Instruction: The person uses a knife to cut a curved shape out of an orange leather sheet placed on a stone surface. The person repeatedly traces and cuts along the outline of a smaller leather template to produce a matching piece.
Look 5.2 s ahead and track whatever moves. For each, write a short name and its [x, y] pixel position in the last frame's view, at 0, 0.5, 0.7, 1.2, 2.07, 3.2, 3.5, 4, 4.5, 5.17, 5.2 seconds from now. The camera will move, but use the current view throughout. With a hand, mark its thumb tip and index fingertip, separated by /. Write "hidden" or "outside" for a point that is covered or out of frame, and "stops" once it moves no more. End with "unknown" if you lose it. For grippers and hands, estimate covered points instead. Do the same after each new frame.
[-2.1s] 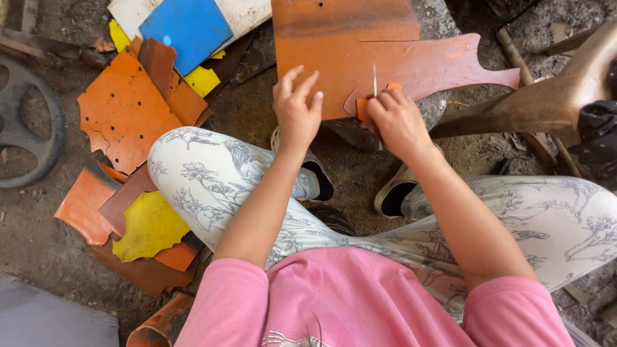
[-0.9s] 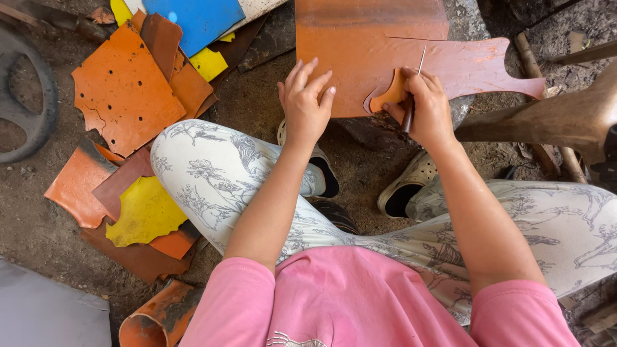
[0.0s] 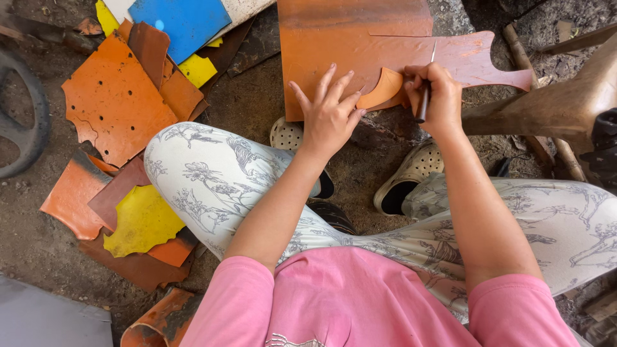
wooden-handled knife: [425, 92] [423, 92] [421, 95] [417, 98] [418, 68] [397, 67] [394, 54] [409, 33] [428, 51] [414, 47] [414, 47]
small curved orange template: [383, 91] [387, 92] [384, 94] [378, 94] [363, 91] [362, 100] [366, 95] [380, 87] [382, 89] [375, 92] [375, 91]
left hand: [364, 113]/[359, 100] [363, 110]/[362, 100] [362, 112]/[361, 102] [385, 139]/[390, 115] [381, 142]/[378, 105] [379, 129]/[382, 107] [379, 125]/[383, 100] [383, 123]/[388, 101] [387, 124]/[393, 102] [380, 125]/[384, 111] [380, 125]/[385, 111]
right hand: [409, 81]/[420, 82] [401, 90]/[417, 87] [399, 94]/[415, 90] [398, 97]/[409, 92] [401, 51]/[396, 71] [367, 61]/[382, 78] [367, 59]/[387, 65] [381, 36]/[402, 43] [396, 46]/[405, 61] [381, 49]/[398, 64] [380, 50]/[398, 64]

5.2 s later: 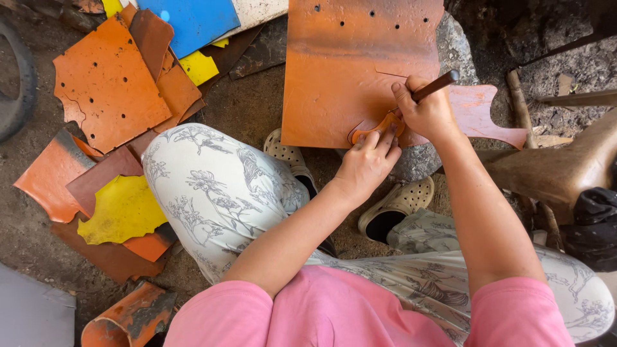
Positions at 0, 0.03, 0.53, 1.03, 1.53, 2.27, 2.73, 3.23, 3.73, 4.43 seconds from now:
wooden-handled knife: [426, 91] [426, 91] [419, 101] [424, 88] [436, 99] [444, 99] [444, 123] [451, 148] [442, 155] [380, 184]
small curved orange template: [383, 126] [383, 125] [376, 130] [381, 126] [380, 129] [382, 129] [384, 132] [390, 133] [396, 135] [383, 129]
left hand: [384, 158]/[390, 146] [384, 158]/[390, 146] [385, 157]/[391, 143] [382, 159]/[388, 145] [384, 161]/[389, 148] [384, 160]/[390, 148] [386, 161]/[391, 150] [387, 161]/[390, 152] [383, 146]/[386, 150] [373, 136]/[368, 139]
right hand: [394, 87]/[409, 103] [393, 88]/[409, 103] [388, 98]/[404, 113] [391, 88]/[411, 104] [391, 98]/[408, 110] [405, 92]/[413, 108] [405, 106]/[416, 121] [420, 124]/[428, 141] [418, 124]/[426, 144] [379, 143]/[375, 161]

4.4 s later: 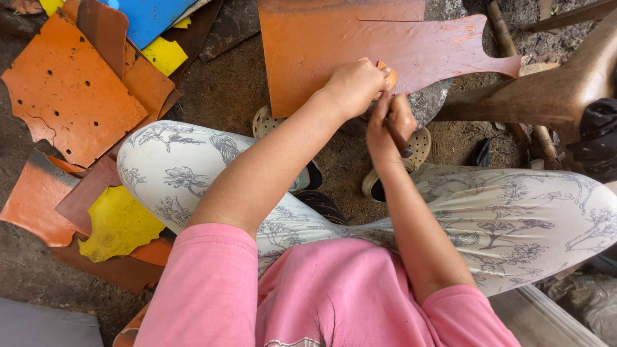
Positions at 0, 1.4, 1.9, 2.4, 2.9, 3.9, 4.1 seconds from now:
wooden-handled knife: [394, 133] [418, 115] [477, 96] [391, 122] [407, 115] [437, 96] [424, 116]
small curved orange template: [387, 75] [397, 76] [393, 84] [374, 107] [408, 94] [438, 70] [417, 82]
large orange leather sheet: [352, 40] [352, 40] [352, 40] [352, 40] [357, 36] [335, 25] [335, 30]
left hand: [377, 85]/[372, 89] [395, 77]/[379, 85] [383, 83]/[406, 71] [279, 103]/[251, 84] [297, 132]/[276, 104] [249, 91]/[247, 80] [246, 86]/[245, 74]
right hand: [388, 89]/[385, 109] [390, 85]/[396, 107] [457, 60]/[450, 69] [384, 108]/[386, 95] [419, 106]/[424, 90] [448, 78]/[459, 72] [433, 100]/[430, 76]

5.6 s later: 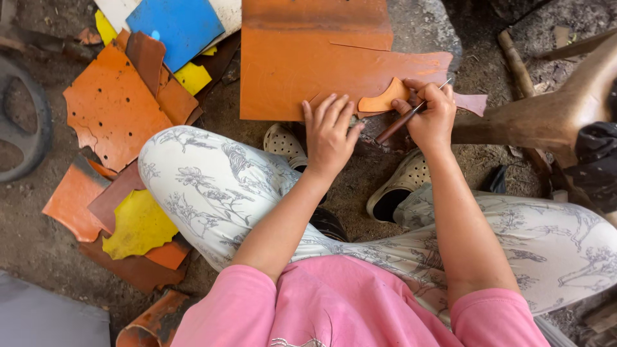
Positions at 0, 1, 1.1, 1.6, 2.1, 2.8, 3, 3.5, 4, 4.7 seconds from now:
wooden-handled knife: [407, 117] [490, 103] [471, 116] [423, 76] [412, 82] [425, 49] [418, 49] [433, 46] [442, 45] [450, 62]
small curved orange template: [386, 98] [394, 96] [393, 95] [376, 101] [371, 104] [392, 91] [393, 92] stops
left hand: [362, 126]/[352, 105] [387, 130]/[396, 111] [392, 133]/[398, 105] [400, 141]/[390, 103] [401, 142]/[390, 111] [398, 136]/[394, 101] [394, 134]/[395, 102] [389, 127]/[393, 103] [390, 127]/[395, 101] [392, 123]/[395, 104]
right hand: [394, 105]/[411, 97] [468, 76]/[449, 96] [445, 87]/[430, 98] [383, 72]/[402, 83] [377, 81]/[393, 89] [396, 62]/[415, 65] [393, 63]/[412, 65] [400, 56]/[421, 62] [404, 55]/[422, 63] [415, 64]/[432, 72]

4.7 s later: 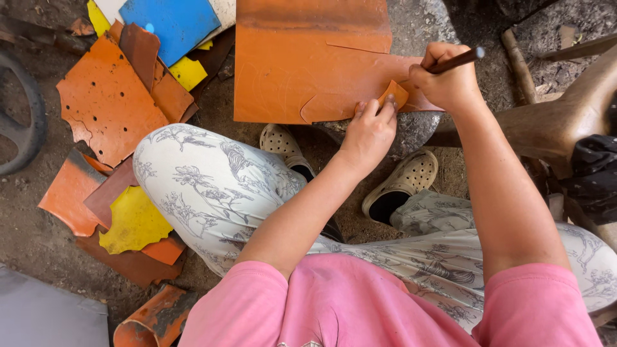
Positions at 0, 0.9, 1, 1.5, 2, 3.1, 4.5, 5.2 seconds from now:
wooden-handled knife: [447, 65] [420, 136] [410, 145] [385, 159] [385, 153] [499, 84] [397, 73] [415, 69]
small curved orange template: [392, 95] [395, 100] [395, 101] [394, 99] [397, 99] [382, 100] [375, 108] [374, 106]
left hand: [387, 126]/[391, 106] [393, 95]/[384, 104] [394, 93]/[383, 102] [393, 91]/[380, 104] [397, 89]/[381, 98] [394, 131]/[396, 120] [400, 138]/[397, 130] [393, 142]/[393, 137]
right hand: [412, 66]/[428, 75] [412, 107]/[416, 125] [403, 113]/[407, 132] [372, 126]/[372, 142] [367, 121]/[369, 138] [448, 67]/[465, 76] [360, 89]/[375, 92] [382, 83]/[395, 88]

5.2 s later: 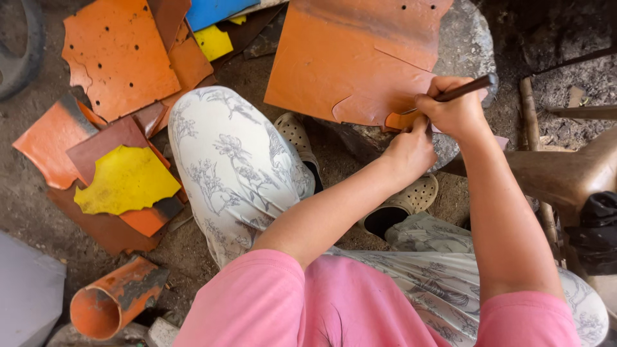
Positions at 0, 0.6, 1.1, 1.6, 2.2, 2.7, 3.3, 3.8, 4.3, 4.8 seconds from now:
wooden-handled knife: [456, 93] [476, 87] [527, 92] [460, 133] [494, 111] [477, 98] [480, 87] [496, 86] [498, 96] [491, 107]
small curved orange template: [402, 120] [411, 117] [420, 119] [421, 115] [417, 118] [408, 119] [418, 116] stops
left hand: [413, 158]/[413, 154] [417, 153]/[418, 147] [418, 153]/[418, 143] [417, 147]/[420, 129] [421, 153]/[423, 130] [422, 158]/[421, 142] [422, 149]/[423, 131] [420, 147]/[423, 129] stops
right hand: [420, 99]/[431, 107] [441, 89]/[458, 98] [484, 70]/[481, 84] [439, 119]/[446, 114] [477, 86]/[451, 110] [446, 83]/[437, 113] [445, 75]/[443, 99] [463, 70]/[455, 93] [468, 74]/[456, 99] [462, 85]/[450, 106]

